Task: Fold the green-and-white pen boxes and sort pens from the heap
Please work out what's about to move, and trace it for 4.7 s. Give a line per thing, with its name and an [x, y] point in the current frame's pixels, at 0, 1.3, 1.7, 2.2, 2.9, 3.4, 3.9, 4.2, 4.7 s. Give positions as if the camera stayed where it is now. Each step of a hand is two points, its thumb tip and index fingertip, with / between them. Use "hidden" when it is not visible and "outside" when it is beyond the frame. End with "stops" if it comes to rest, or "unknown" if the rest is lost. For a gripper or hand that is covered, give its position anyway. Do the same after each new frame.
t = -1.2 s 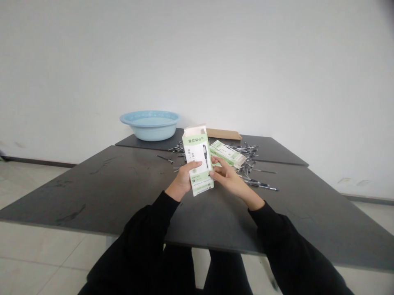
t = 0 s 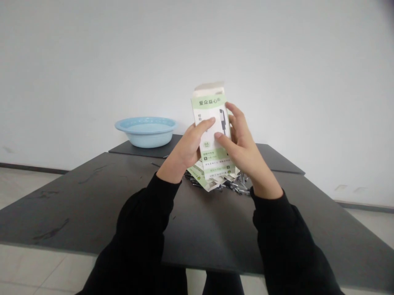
green-and-white pen box: [212, 135] [214, 151] [215, 150] [207, 136] [214, 182] [212, 248] [212, 290] [211, 291] outside
left hand: [217, 120]/[220, 113] [204, 144]/[194, 117] [200, 150]/[213, 141] [207, 141]/[211, 142] [212, 164]/[197, 144] [202, 208]/[204, 202] [201, 238]/[204, 229] [202, 245]/[197, 221] [207, 253]/[207, 216]
right hand: [216, 134]/[225, 102] [215, 147]/[214, 137] [222, 134]/[223, 131] [213, 143]/[211, 141] [216, 170]/[226, 144] [224, 212]/[221, 210] [225, 230]/[219, 203] [219, 236]/[204, 228] [227, 250]/[208, 237]

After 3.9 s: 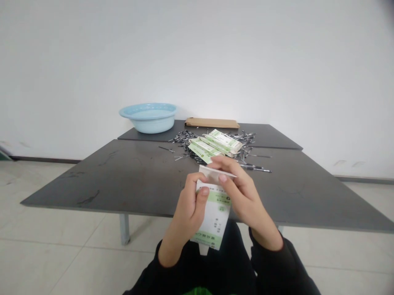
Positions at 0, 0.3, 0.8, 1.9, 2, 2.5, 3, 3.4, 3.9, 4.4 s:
green-and-white pen box: [211, 213] [210, 214] [213, 221] [208, 229] [207, 230] [206, 232] [209, 236] [215, 224] [197, 179] [173, 181]
left hand: [202, 187]/[205, 183] [204, 192]/[199, 177] [208, 197]/[207, 173] [205, 198]/[211, 182] [204, 197]/[209, 184] [199, 196]/[203, 187] [196, 196]/[202, 202] [213, 210]/[207, 181] [151, 194]/[150, 187] [149, 197]/[150, 192]
right hand: [220, 178]/[215, 160] [215, 182]/[205, 178] [221, 189]/[207, 182] [223, 196]/[210, 188] [219, 204]/[207, 188] [216, 209]/[218, 196] [215, 207]/[213, 205] [227, 191]/[227, 183] [225, 183]/[227, 171] [188, 191]/[178, 184]

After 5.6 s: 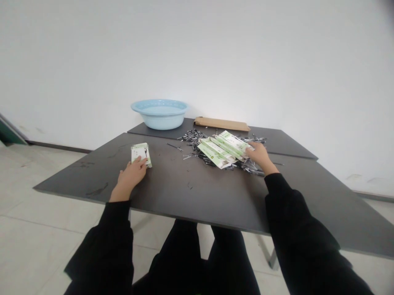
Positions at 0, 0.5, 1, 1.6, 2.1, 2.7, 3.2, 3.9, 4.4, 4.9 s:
green-and-white pen box: [236, 143] [234, 141] [236, 136] [221, 147] [209, 204] [197, 184] [205, 207] [239, 233] [203, 226] [220, 244]
left hand: [145, 164]/[147, 159] [141, 163]/[143, 157] [141, 164]/[143, 157] [196, 169]/[196, 161] [202, 190]/[204, 186] [210, 198]/[205, 182] [198, 192]/[205, 189] [207, 218]/[206, 193] [192, 199]/[188, 213] [204, 210]/[219, 210]
right hand: [248, 149]/[247, 145] [237, 147]/[242, 139] [239, 144]/[247, 134] [228, 171]/[237, 145] [227, 209]/[217, 199] [207, 227]/[196, 206] [232, 224]/[223, 197] [240, 215]/[232, 203] [210, 239]/[199, 231] [225, 231]/[218, 228]

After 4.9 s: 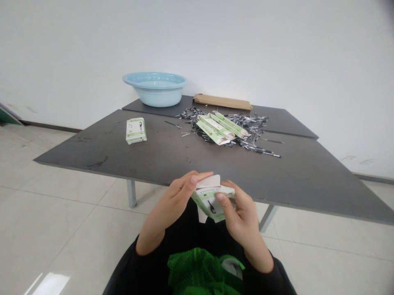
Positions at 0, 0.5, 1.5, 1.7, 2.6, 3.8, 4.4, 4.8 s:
green-and-white pen box: [213, 199] [215, 203] [221, 206] [219, 207] [219, 215] [220, 223] stops
left hand: [199, 176]/[214, 178] [207, 178]/[203, 164] [216, 195]/[211, 180] [214, 196]/[210, 187] [216, 199]/[209, 187] [215, 205]/[210, 182] [218, 205]/[216, 182] [219, 206]/[219, 183]
right hand: [219, 195]/[213, 191] [223, 189]/[224, 181] [241, 191]/[231, 187] [240, 192]/[234, 186] [225, 189]/[216, 184] [229, 200]/[224, 194] [230, 195]/[225, 194] [232, 196]/[228, 197]

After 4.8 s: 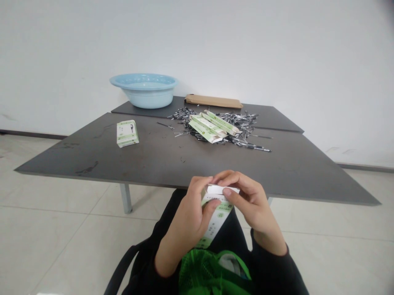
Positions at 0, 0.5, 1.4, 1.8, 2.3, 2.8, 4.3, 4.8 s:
green-and-white pen box: [214, 215] [211, 221] [205, 217] [205, 225] [203, 165] [172, 159] [120, 123] [121, 121]
left hand: [213, 201]/[211, 179] [206, 198]/[208, 185] [199, 192]/[203, 187] [202, 191]/[207, 187] [186, 186]/[183, 169] [182, 176]/[170, 164] [134, 132]/[117, 127] [136, 122]/[121, 111]
right hand: [224, 190]/[219, 191] [219, 202]/[213, 190] [216, 200]/[217, 191] [217, 195]/[218, 189] [230, 175]/[237, 162] [187, 189]/[185, 178] [194, 194]/[186, 195] [228, 137]/[223, 136]

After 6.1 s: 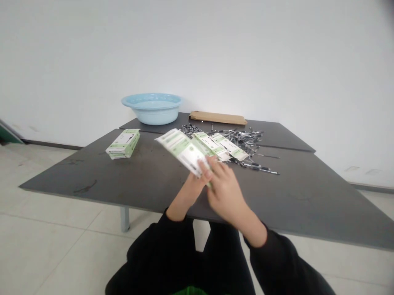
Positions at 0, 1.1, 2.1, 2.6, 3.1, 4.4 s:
green-and-white pen box: [185, 152] [211, 239] [209, 197] [188, 209] [212, 197] [206, 250]
left hand: [211, 169]/[211, 154] [207, 261]/[223, 268] [194, 210]/[196, 176] [181, 189]/[195, 186] [200, 210]/[215, 201] [193, 222]/[196, 216]
right hand: [209, 181]/[200, 159] [287, 220]/[244, 195] [213, 221]/[218, 224] [217, 228]/[214, 216] [232, 216]/[238, 204] [225, 223]/[219, 222]

